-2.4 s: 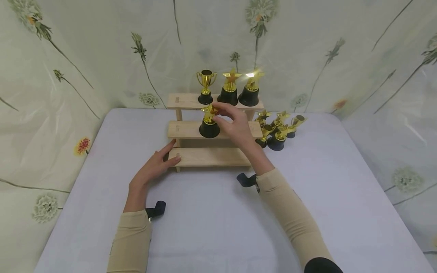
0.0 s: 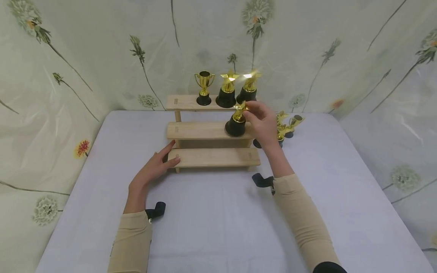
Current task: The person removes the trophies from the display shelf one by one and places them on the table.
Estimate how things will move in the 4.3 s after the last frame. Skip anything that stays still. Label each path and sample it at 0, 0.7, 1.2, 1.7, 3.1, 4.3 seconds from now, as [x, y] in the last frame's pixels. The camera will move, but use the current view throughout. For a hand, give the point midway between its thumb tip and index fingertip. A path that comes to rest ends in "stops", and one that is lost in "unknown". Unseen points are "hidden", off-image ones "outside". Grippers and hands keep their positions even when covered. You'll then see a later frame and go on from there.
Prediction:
gold star trophy with black base: [237, 122] [254, 118] [268, 116] [283, 115] [303, 120] [298, 133]
right hand: [252, 109] [270, 106] [283, 104] [299, 103] [318, 110] [313, 124]

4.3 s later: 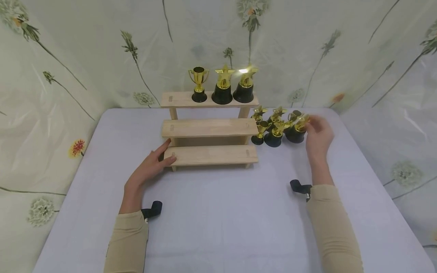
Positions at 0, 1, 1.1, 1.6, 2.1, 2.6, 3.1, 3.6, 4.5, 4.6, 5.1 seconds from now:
gold star trophy with black base: [297, 130] [293, 136] [292, 135] [293, 135] [293, 135] [293, 136] [293, 136] [294, 136] [290, 139] stops
right hand: [312, 120] [308, 127] [307, 127] [308, 127] [308, 127] [308, 127] [307, 127] [309, 124] [289, 108] [287, 106] [278, 94]

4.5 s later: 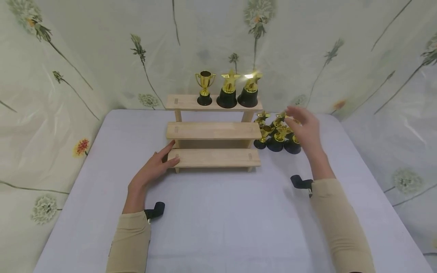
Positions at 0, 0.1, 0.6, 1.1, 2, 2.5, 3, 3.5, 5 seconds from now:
gold star trophy with black base: [250, 91] [250, 91] [250, 91] [250, 91] [250, 91] [250, 91] [250, 92] [254, 95] [271, 104]
right hand: [292, 113] [290, 111] [282, 99] [277, 90] [265, 73] [259, 75] [260, 76] [264, 78] [287, 91]

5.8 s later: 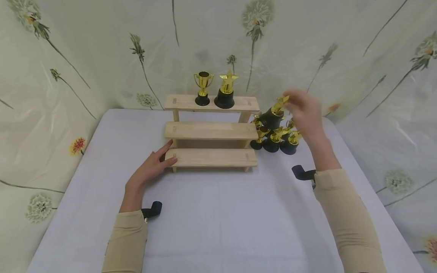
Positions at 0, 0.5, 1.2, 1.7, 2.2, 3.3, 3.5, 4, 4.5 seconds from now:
gold star trophy with black base: [274, 114] [274, 124] [272, 135] [269, 143] [263, 151] [261, 154] stops
right hand: [289, 100] [287, 110] [286, 121] [281, 132] [275, 141] [272, 144] stops

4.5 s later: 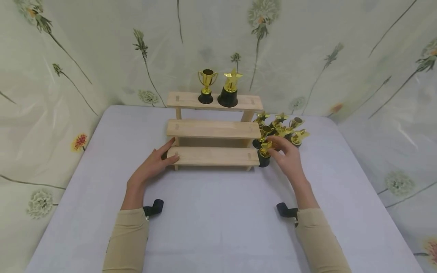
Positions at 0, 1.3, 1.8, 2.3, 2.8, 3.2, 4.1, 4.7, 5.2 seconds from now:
gold star trophy with black base: [229, 89] [229, 89] [229, 89] [229, 89] [229, 89] [229, 89] [229, 91] [234, 93] [239, 95]
right hand: [275, 142] [268, 116] [262, 105] [253, 93] [251, 79] [243, 75] [240, 76] [245, 79] [250, 80]

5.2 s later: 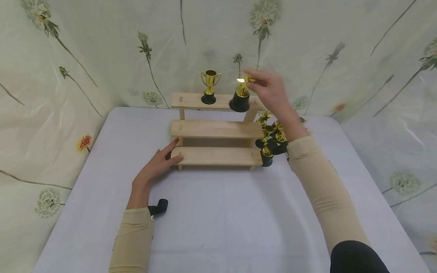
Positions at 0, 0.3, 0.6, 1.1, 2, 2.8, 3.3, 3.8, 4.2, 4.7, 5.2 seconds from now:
gold star trophy with black base: [241, 95] [244, 96] [246, 97] [252, 97] [264, 101] [276, 104] [281, 109] [285, 119] [287, 125] [292, 129] [294, 133]
right hand: [252, 80] [255, 81] [258, 81] [264, 83] [278, 87] [290, 90] [298, 95] [300, 106] [302, 112] [306, 117] [309, 121]

